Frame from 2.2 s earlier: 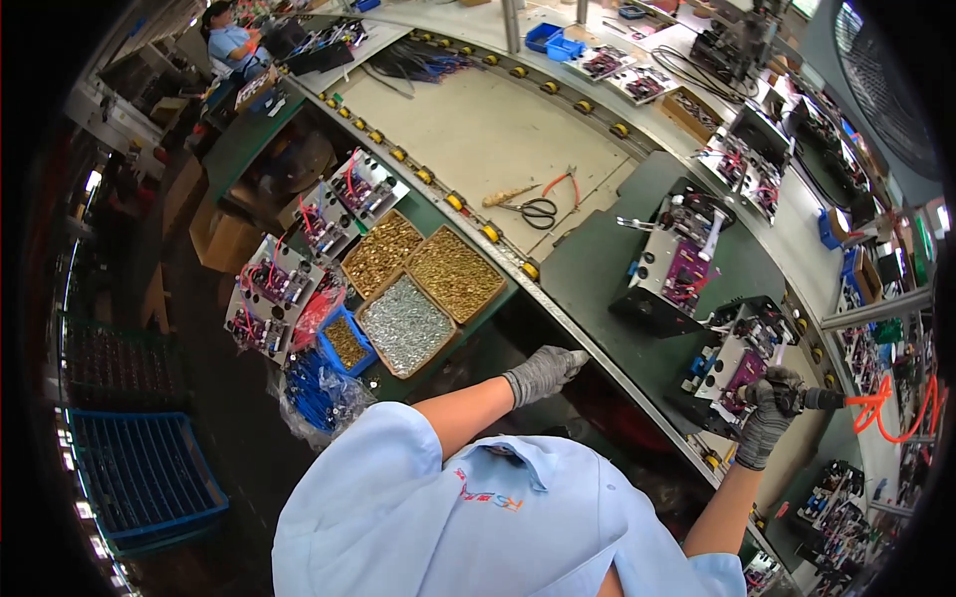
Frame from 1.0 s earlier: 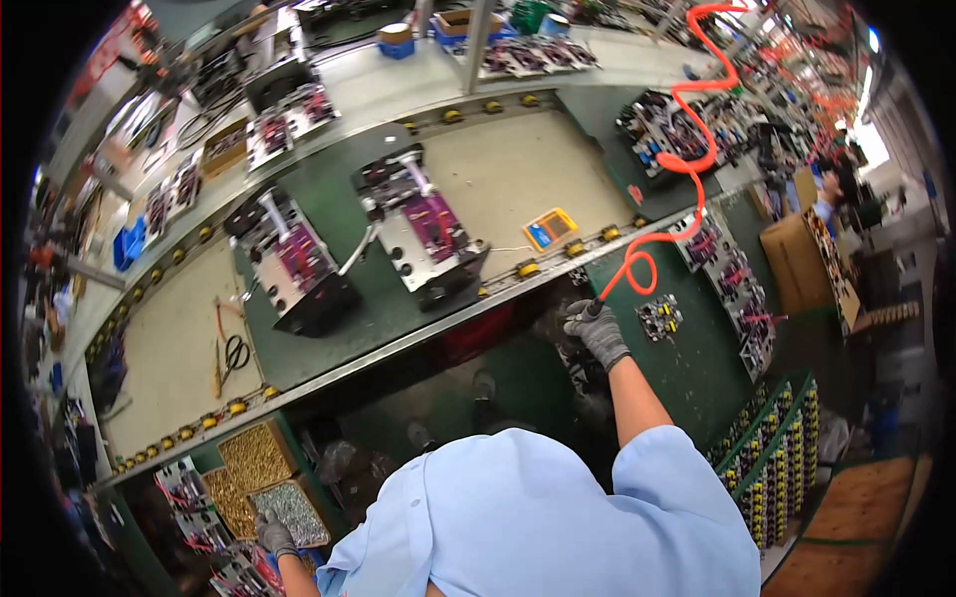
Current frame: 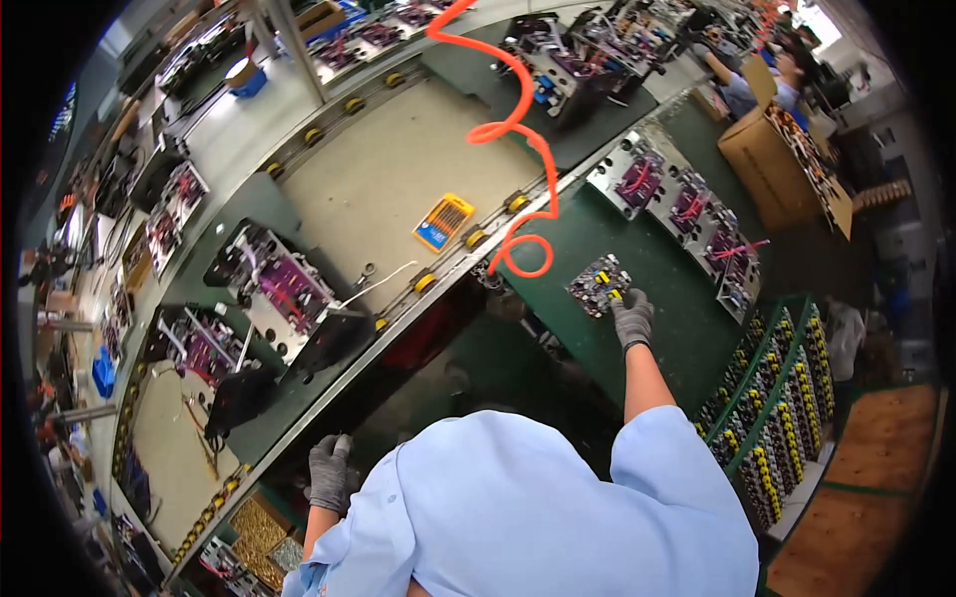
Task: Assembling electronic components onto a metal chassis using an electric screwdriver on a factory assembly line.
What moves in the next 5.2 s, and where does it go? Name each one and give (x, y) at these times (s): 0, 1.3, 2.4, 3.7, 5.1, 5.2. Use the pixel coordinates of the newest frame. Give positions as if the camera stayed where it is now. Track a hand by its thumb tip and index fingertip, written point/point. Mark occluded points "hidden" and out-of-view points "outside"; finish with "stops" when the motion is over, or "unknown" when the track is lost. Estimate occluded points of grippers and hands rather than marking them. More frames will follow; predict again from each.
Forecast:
short red wire: hidden hidden outside (372, 596) outside outside
left hand: (351, 438)/(353, 442) outside outside outside outside outside
right hand: (618, 303)/(632, 292) (334, 499)/(324, 492) (320, 591)/(316, 585) (267, 572)/(266, 572) (306, 564)/(302, 561) (302, 584)/(302, 579)

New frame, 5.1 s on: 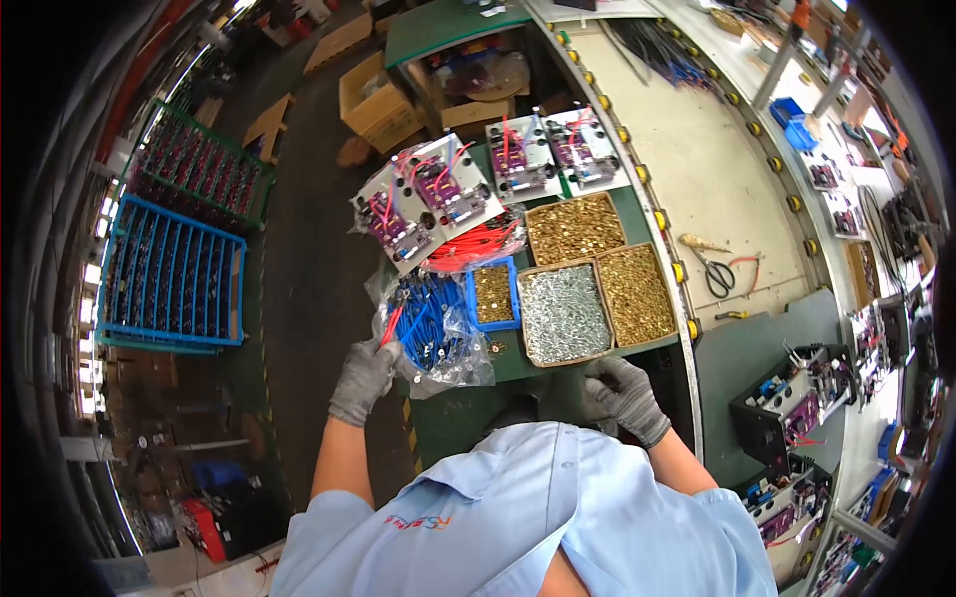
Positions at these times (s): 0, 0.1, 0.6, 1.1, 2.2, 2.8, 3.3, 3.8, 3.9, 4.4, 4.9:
short red wire: (388, 325) (419, 325) (701, 399) (770, 386) (778, 393) (784, 393) (781, 390) (785, 388) (785, 379) (779, 372) (748, 448)
short red wire: (394, 327) (434, 324) (755, 429) (807, 415) (824, 404) (811, 416) (806, 414) (815, 411) (814, 403) (805, 396) (820, 497)
short blue wire: (412, 331) (458, 333) (713, 429) (788, 376) (803, 380) (804, 396) (802, 410) (804, 401) (803, 388) (800, 409) (800, 409)
short blue wire: (417, 334) (458, 330) (723, 399) (789, 445) (780, 521) (755, 552) (759, 512) (769, 505) (768, 506) (767, 508) (780, 480)
left hand: (394, 347)/(395, 364) (430, 345)/(427, 367) (704, 423)/(690, 414) (765, 401)/(758, 397) (780, 391)/(777, 379) (783, 385)/(787, 378) (780, 388)/(782, 381) (786, 388)/(786, 380) (785, 382)/(784, 375) (778, 379)/(781, 365) (773, 462)/(766, 457)
right hand: (588, 384)/(590, 373) (580, 390)/(578, 377) (716, 417)/(713, 405) (795, 446)/(798, 444) (790, 509)/(786, 515) (766, 546)/(762, 550) (768, 509)/(767, 514) (778, 500)/(772, 504) (780, 505)/(774, 509) (772, 524)/(775, 526) (777, 468)/(764, 461)

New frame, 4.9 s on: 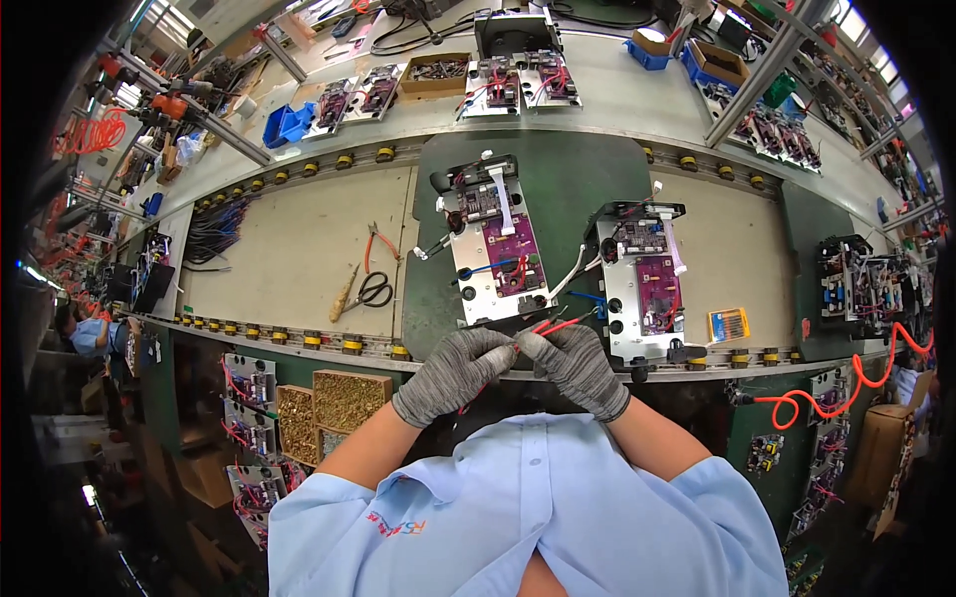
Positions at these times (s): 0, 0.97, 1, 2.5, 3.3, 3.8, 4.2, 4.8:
short red wire: (481, 381) (440, 243) (443, 244) (473, 272) stops
short red wire: (550, 330) (678, 313) (677, 312) hidden (631, 313) stops
left hand: (508, 353)/(511, 348) (459, 274)/(456, 266) (460, 273)/(457, 266) (469, 289)/(462, 276) (317, 419)/(298, 422) (300, 433)/(297, 429) (303, 418)/(288, 414) (295, 430)/(294, 425)
right hand: (525, 342)/(523, 344) (656, 323)/(661, 316) (653, 321)/(659, 314) (638, 317)/(645, 315) (621, 327)/(623, 313) (619, 361)/(618, 346) (597, 362)/(594, 344) (577, 362)/(571, 346)

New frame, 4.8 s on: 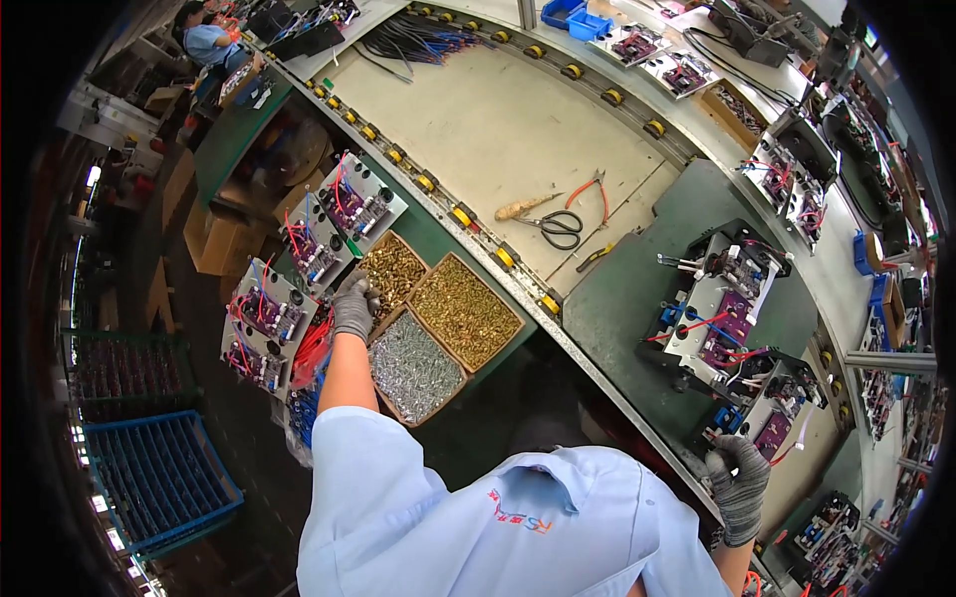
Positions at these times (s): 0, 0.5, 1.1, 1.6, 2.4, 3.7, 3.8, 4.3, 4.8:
power screwdriver with orange coiled hose: (751, 549) (751, 549) (751, 549) (732, 544) (864, 471) (865, 394) (871, 398) (874, 405) (850, 361)
left hand: (362, 281)/(365, 275) (358, 280)/(360, 278) (321, 238)/(323, 247) (450, 218)/(455, 233) (702, 356)/(699, 362) (703, 296)/(690, 322) (702, 293)/(690, 306) (705, 329)/(700, 323) (696, 317)/(686, 314)
right hand: (714, 457)/(720, 443) (717, 490)/(724, 480) (674, 541)/(675, 548) (697, 534)/(703, 541) (826, 472)/(839, 451) (848, 412)/(869, 407) (854, 416)/(874, 414) (857, 419)/(878, 415) (831, 348)/(848, 345)

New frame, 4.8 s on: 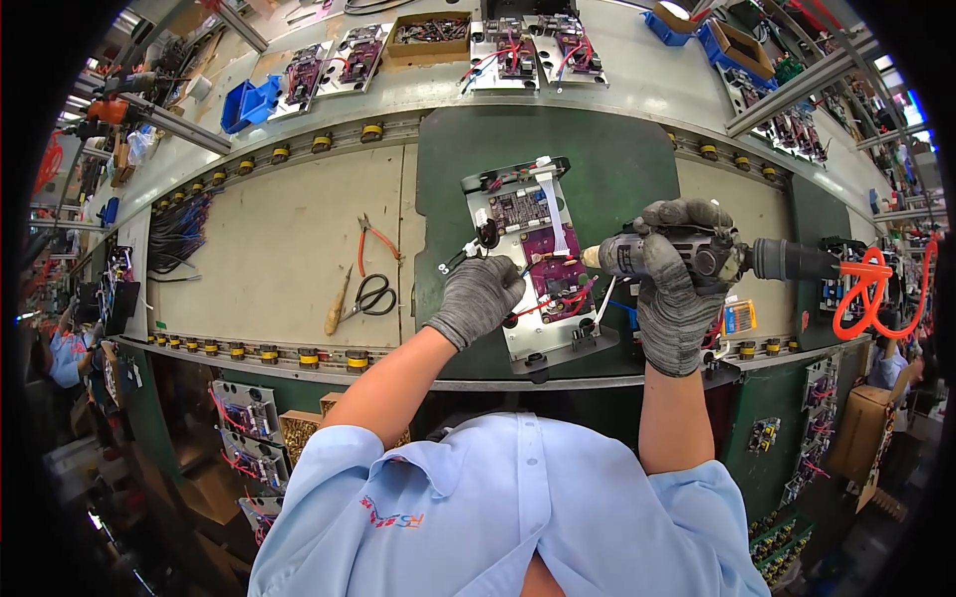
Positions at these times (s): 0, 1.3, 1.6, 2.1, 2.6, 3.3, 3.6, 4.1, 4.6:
power screwdriver with orange coiled hose: (690, 257) (635, 230) (616, 214) (671, 216) (705, 365) (735, 411) (727, 407) (734, 375) (757, 326)
left hand: (520, 282)/(512, 283) (539, 285)/(525, 285) (541, 284)/(528, 281) (533, 285)/(509, 277) (543, 273)/(509, 273) (516, 300)/(530, 303) (506, 293)/(525, 299) (535, 283)/(545, 310) (537, 269)/(541, 312)
right hand: (659, 241)/(688, 206) (560, 241)/(579, 199) (542, 236)/(565, 193) (586, 221)/(608, 180) (654, 335)/(679, 314) (713, 394)/(747, 346) (692, 402)/(744, 340) (712, 367)/(749, 315) (719, 330)/(756, 275)

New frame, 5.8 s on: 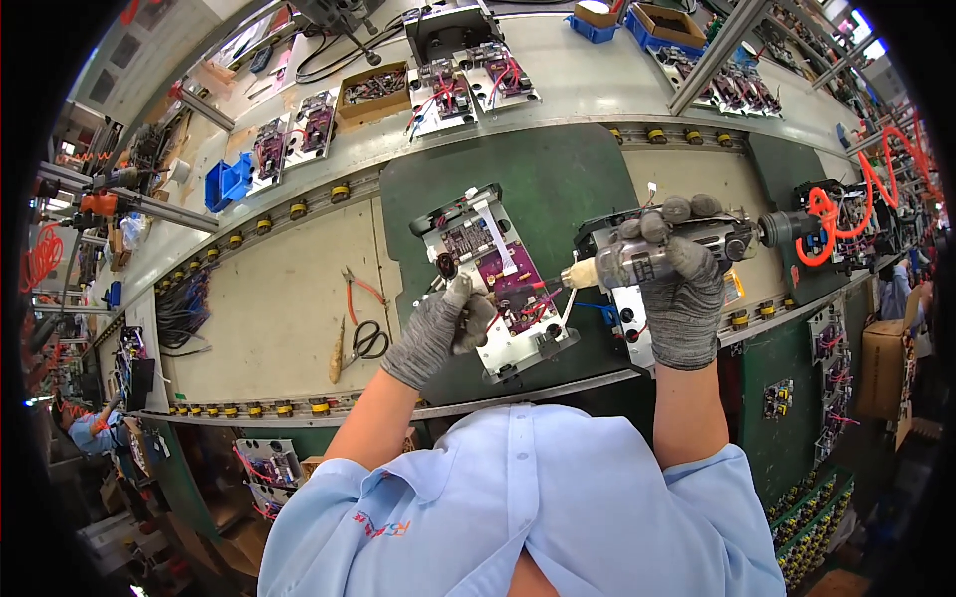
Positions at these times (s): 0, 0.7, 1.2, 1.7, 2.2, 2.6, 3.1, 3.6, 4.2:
power screwdriver with orange coiled hose: (672, 254) (693, 228) (633, 218) (528, 200) (535, 204) (575, 178) (805, 381) (813, 356) (785, 343)
metal chassis with purple circuit board: (490, 284) (496, 282) (493, 284) (493, 284) (493, 284) (493, 284) (490, 278) (472, 278) (521, 292)
short red wire: (491, 321) (490, 318) (488, 322) (490, 321) (488, 319) (493, 297) (500, 309) stops
left hand: (470, 278)/(484, 313) (503, 291)/(488, 293) (505, 292)/(486, 294) (506, 287)/(492, 282) (505, 286)/(490, 281) (493, 312)/(468, 308) (480, 267)/(452, 256) (453, 262)/(427, 267) (597, 338)/(602, 346)
right hand: (689, 258)/(702, 200) (662, 223)/(684, 190) (574, 221)/(594, 188) (497, 228)/(499, 197) (497, 232)/(498, 198) (534, 199)/(540, 164) (780, 377)/(797, 351) (790, 358)/(809, 331) (753, 337)/(771, 317)

